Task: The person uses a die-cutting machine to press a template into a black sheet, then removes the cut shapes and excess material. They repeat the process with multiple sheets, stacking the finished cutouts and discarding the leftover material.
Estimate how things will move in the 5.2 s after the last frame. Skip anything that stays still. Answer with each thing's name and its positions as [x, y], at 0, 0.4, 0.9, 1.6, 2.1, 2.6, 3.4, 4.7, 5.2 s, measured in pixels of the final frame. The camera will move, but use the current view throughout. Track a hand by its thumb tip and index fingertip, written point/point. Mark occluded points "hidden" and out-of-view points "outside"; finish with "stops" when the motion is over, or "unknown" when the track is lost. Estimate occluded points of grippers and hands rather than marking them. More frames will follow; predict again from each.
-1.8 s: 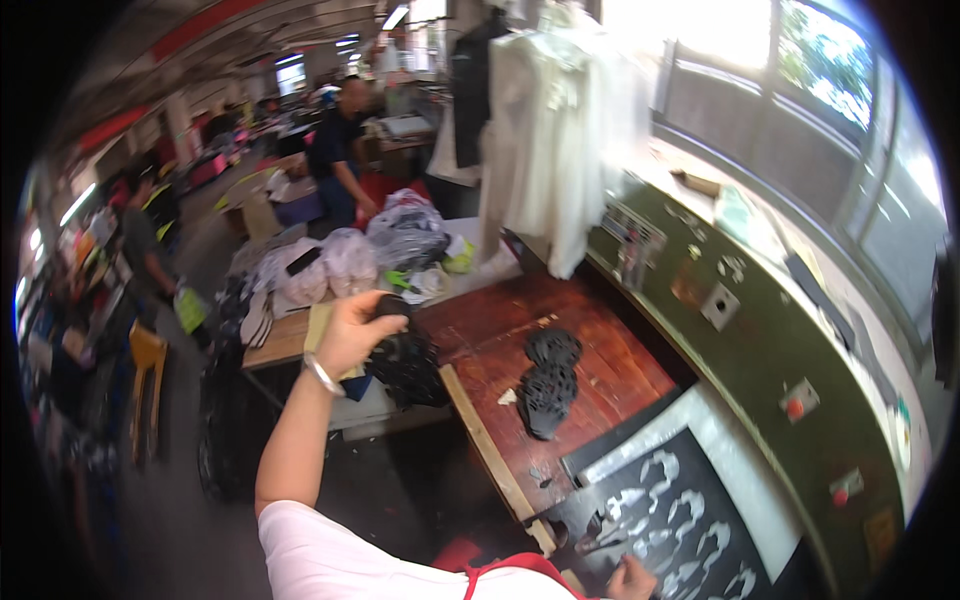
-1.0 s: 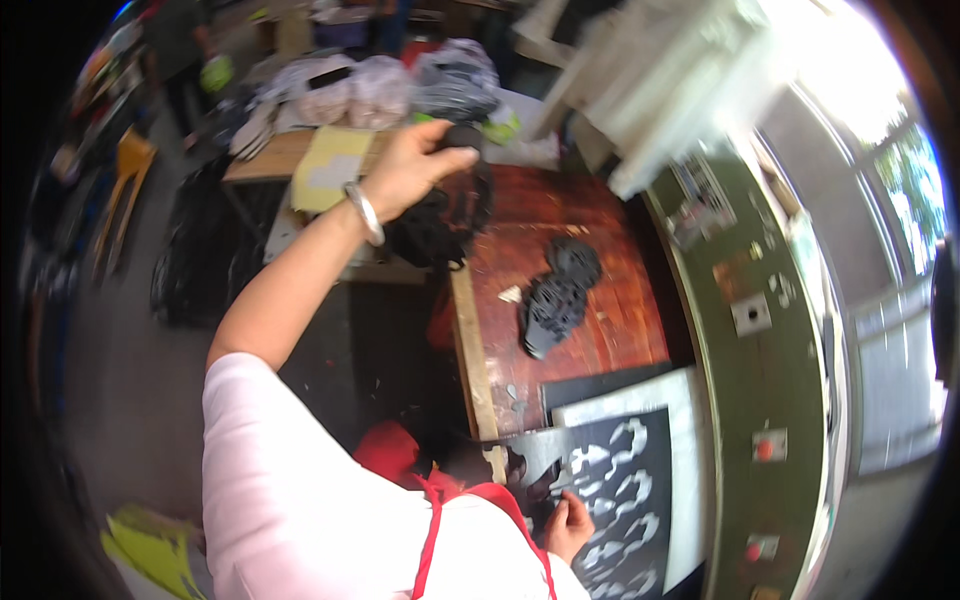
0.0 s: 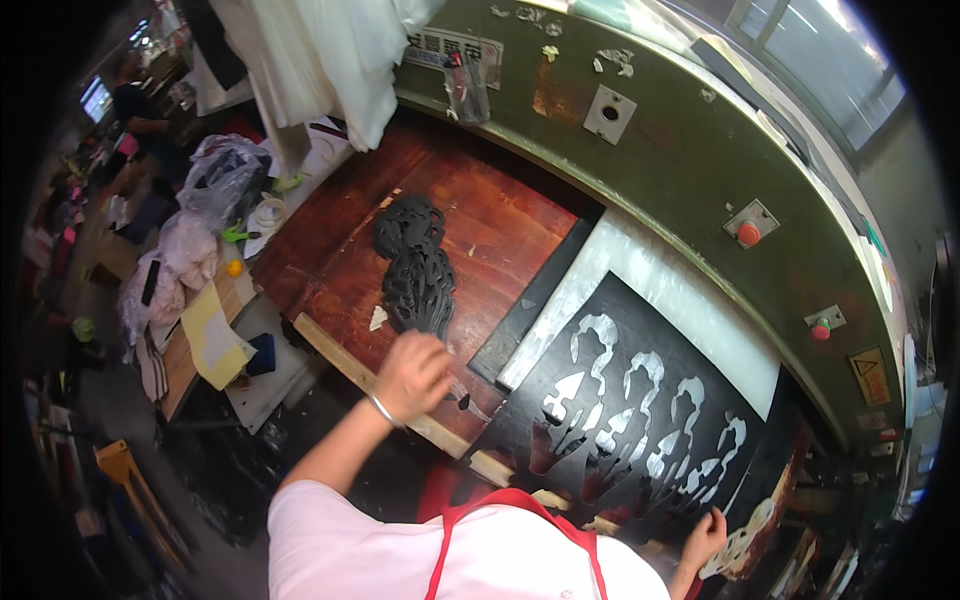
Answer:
black sheet with cut-out holes: [630, 420] [616, 390] [564, 414] [320, 496] [277, 512] [257, 533] [206, 446] hidden hidden
left hand: [449, 379]/[447, 362] [534, 426]/[516, 393] [424, 537]/[428, 527] [237, 589]/[232, 581] [219, 599]/[218, 595] [196, 596]/[194, 595] [292, 551]/[296, 552] [333, 500]/[334, 494] [384, 559]/[384, 551]
right hand: [705, 516]/[710, 509] [709, 507]/[712, 505] [696, 501]/[698, 490] [316, 519]/[309, 503] [222, 466]/[220, 451] [209, 476]/[198, 456] [290, 510]/[297, 491] outside outside

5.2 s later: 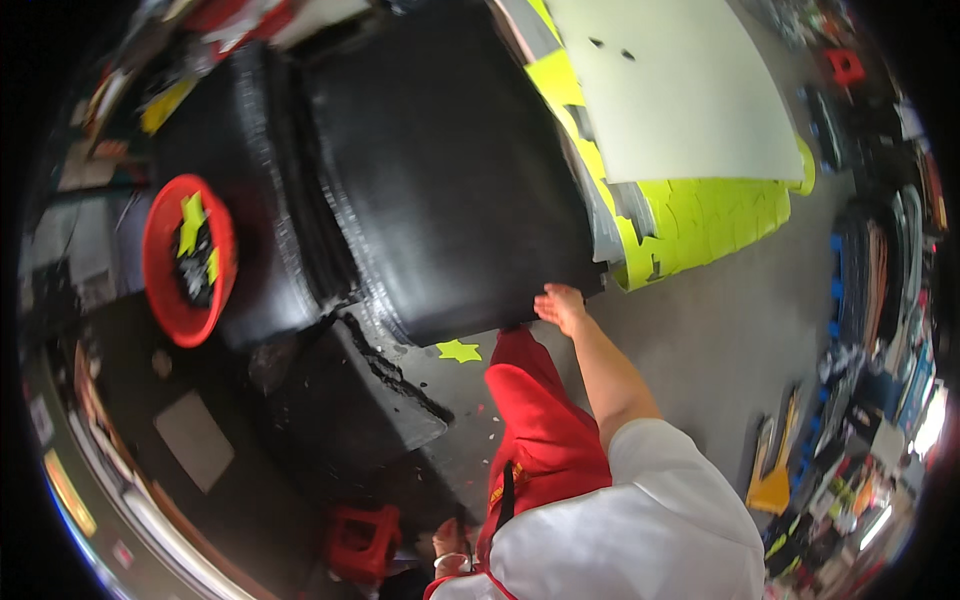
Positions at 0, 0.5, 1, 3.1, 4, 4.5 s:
large smooth black sheet: [450, 180] [440, 175] [410, 126] [180, 554] [220, 540] [197, 544]
left hand: [453, 521]/[452, 518] [417, 502]/[422, 498] [426, 463]/[431, 456] outside outside outside
right hand: [547, 291]/[547, 290] [584, 261]/[583, 273] [481, 304]/[491, 324] unknown

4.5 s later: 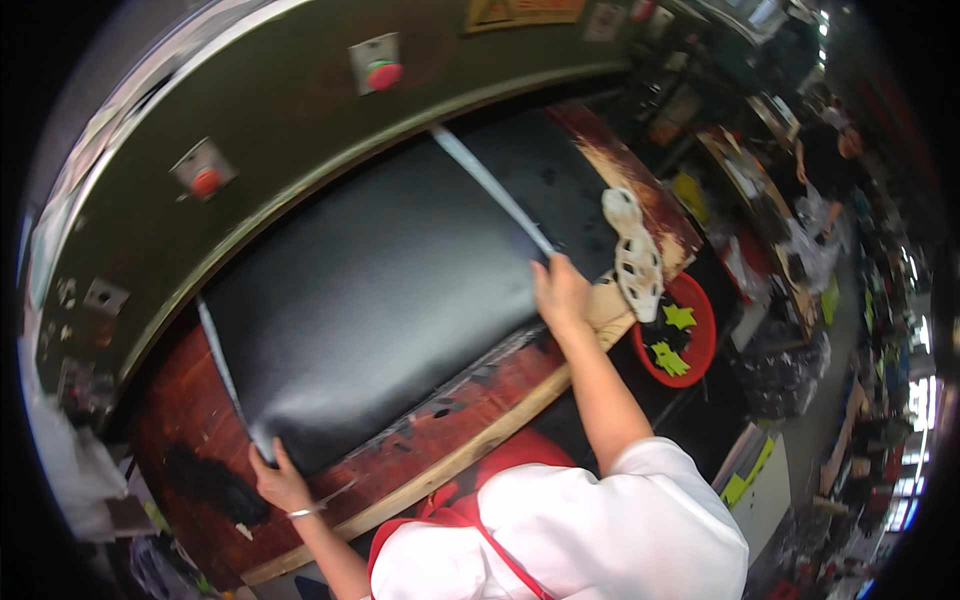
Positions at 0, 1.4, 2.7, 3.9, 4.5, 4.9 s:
large smooth black sheet: [382, 300] [373, 298] [386, 268] stops
white sole-shaped cutting die: [634, 255] [615, 246] [227, 288] [227, 288] [271, 334] [271, 354]
red-brown wooden sliding press table: [413, 337] [413, 337] [340, 349] [343, 325] [342, 371] [342, 371]
left hand: [274, 438]/[252, 440] [253, 435]/[244, 437] [262, 380]/[244, 368] [290, 386]/[289, 385] [265, 327]/[258, 335] [289, 406]/[300, 418]
right hand: [535, 264]/[551, 265] [656, 263]/[610, 241] [348, 195]/[382, 151] [403, 279]/[410, 285] [359, 339]/[349, 306] [334, 384]/[320, 330]

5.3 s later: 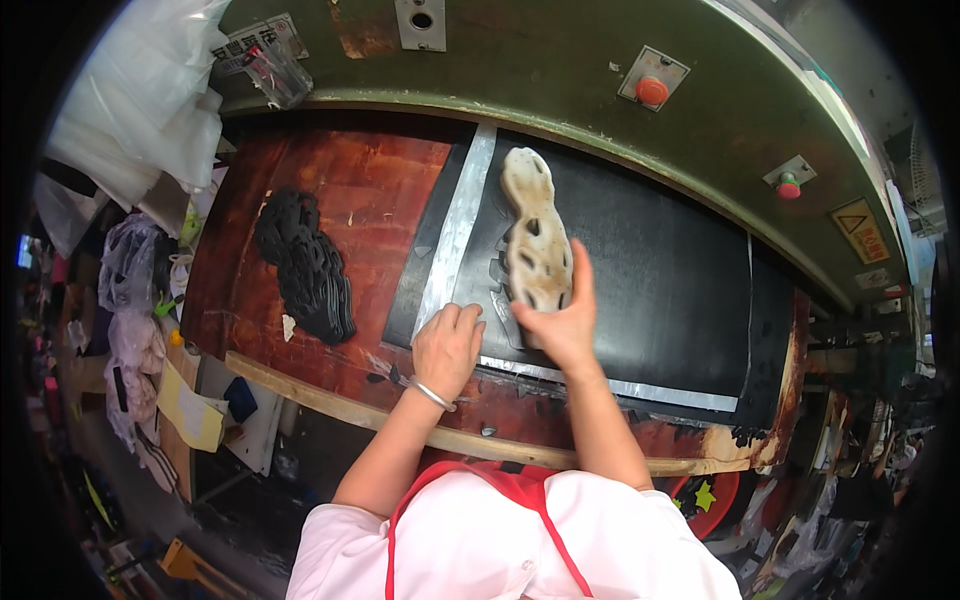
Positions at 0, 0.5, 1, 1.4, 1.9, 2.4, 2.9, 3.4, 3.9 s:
white sole-shaped cutting die: [535, 240] [588, 239] [602, 224] [615, 177] [615, 177] [615, 177] [601, 219] [614, 247] [648, 252]
red-brown wooden sliding press table: [495, 307] [495, 307] [495, 307] [532, 279] [546, 261] [561, 261] [529, 303] stops
single black sole-shaped cutout: hidden hidden hidden hidden hidden hidden hidden [574, 260] [588, 274]
left hand: [480, 326]/[475, 315] [531, 332]/[526, 318] [523, 299]/[525, 287] [513, 281]/[515, 268] [523, 238]/[522, 234] [521, 289]/[510, 293] [591, 222]/[576, 214] [551, 384]/[538, 383] [587, 327]/[570, 346]
right hand: [515, 304]/[571, 241] [592, 296]/[624, 249] [581, 294]/[637, 245] [768, 203]/[801, 216] [746, 217]/[785, 226] [649, 312]/[647, 314] [557, 293]/[614, 238] [585, 324]/[630, 268] [662, 302]/[664, 266]

